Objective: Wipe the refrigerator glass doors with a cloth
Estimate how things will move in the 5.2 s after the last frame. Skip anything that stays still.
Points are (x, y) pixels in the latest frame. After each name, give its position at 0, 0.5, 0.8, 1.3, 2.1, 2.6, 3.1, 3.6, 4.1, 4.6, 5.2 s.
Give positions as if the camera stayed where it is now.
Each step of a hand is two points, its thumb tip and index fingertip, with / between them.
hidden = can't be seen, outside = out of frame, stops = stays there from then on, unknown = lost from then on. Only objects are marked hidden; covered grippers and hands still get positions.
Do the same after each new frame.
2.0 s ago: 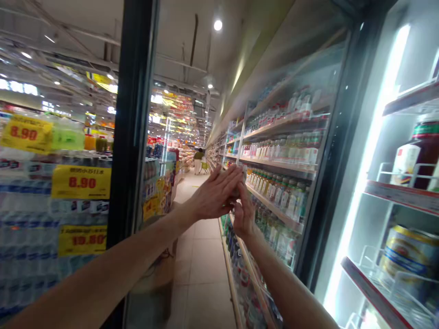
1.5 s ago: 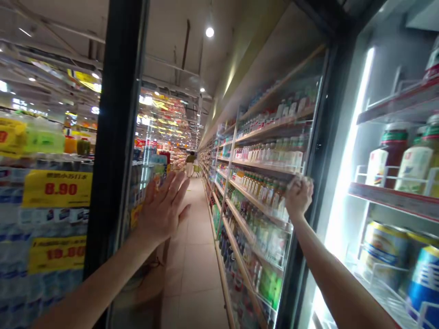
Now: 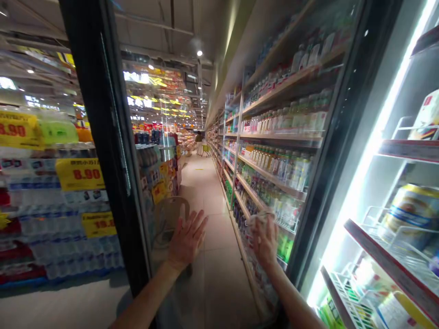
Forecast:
light patterned cloth: (260, 226) (252, 227) (229, 225) (236, 222) (275, 205) (266, 199) (253, 197) (283, 192) (286, 188) (280, 161) (260, 166)
glass refrigerator door: (219, 155) (221, 155) (224, 156) (227, 157) (230, 158) (229, 157) (229, 157) (228, 161) (230, 160) (233, 161) (227, 168)
left hand: (203, 231)/(209, 217) (202, 232)/(209, 217) (204, 233)/(209, 219) (203, 234)/(210, 220) (204, 235)/(210, 220) (204, 235)/(210, 220) (204, 236)/(210, 221) (204, 238)/(210, 222) (194, 206)/(190, 188) stops
right hand: (257, 233)/(257, 219) (245, 235)/(243, 221) (226, 238)/(221, 224) (230, 233)/(223, 220) (263, 213)/(269, 198) (254, 209)/(258, 193) (244, 207)/(243, 192) (274, 198)/(277, 184) (274, 193)/(279, 178) (268, 172)/(271, 156) (250, 178)/(248, 163)

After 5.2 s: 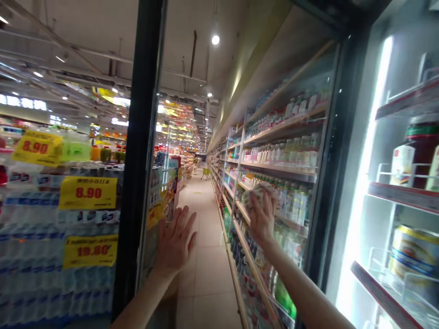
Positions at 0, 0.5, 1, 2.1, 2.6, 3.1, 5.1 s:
light patterned cloth: (262, 198) (294, 172) (261, 149) outside hidden hidden hidden
glass refrigerator door: (230, 196) (225, 197) (233, 198) (255, 204) (421, 313) stops
left hand: (196, 232)/(195, 215) (197, 231)/(194, 213) (191, 231)/(196, 213) outside/(98, 299) unknown
right hand: (253, 209)/(251, 195) (284, 175)/(286, 163) (248, 160)/(248, 146) (187, 304)/(189, 280) unknown

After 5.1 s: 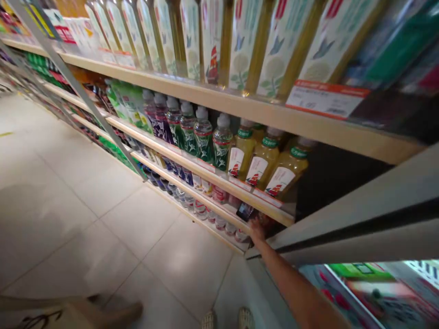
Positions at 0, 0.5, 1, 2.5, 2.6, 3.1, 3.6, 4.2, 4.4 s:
black smartphone: (245, 212) (244, 222) (242, 237) hidden hidden hidden hidden hidden hidden

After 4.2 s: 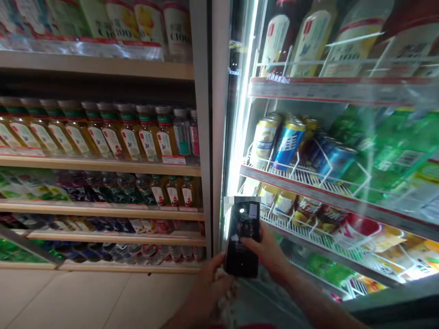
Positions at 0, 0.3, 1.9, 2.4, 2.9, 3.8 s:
light patterned cloth: (226, 297) (224, 300) hidden hidden (216, 287) (223, 298)
black smartphone: (244, 238) (241, 240) (236, 238) (235, 239) (235, 240) (239, 235)
right hand: (241, 234)/(244, 221) (246, 224)/(241, 217) (243, 204)/(240, 212) (244, 204)/(242, 213) (243, 212)/(238, 212) (238, 237)/(240, 223)

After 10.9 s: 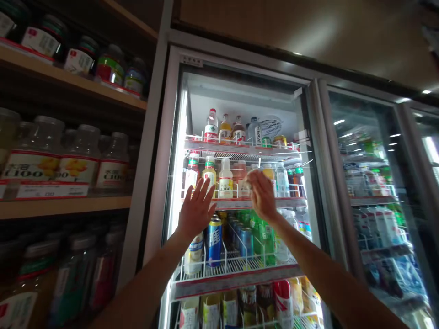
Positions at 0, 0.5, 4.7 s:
light patterned cloth: (255, 179) (273, 176) (208, 174)
left hand: (215, 202)/(217, 185) (215, 203)/(215, 187) (217, 181)/(218, 165)
right hand: (252, 190)/(247, 175) (263, 183)/(265, 167) (313, 200)/(314, 186)

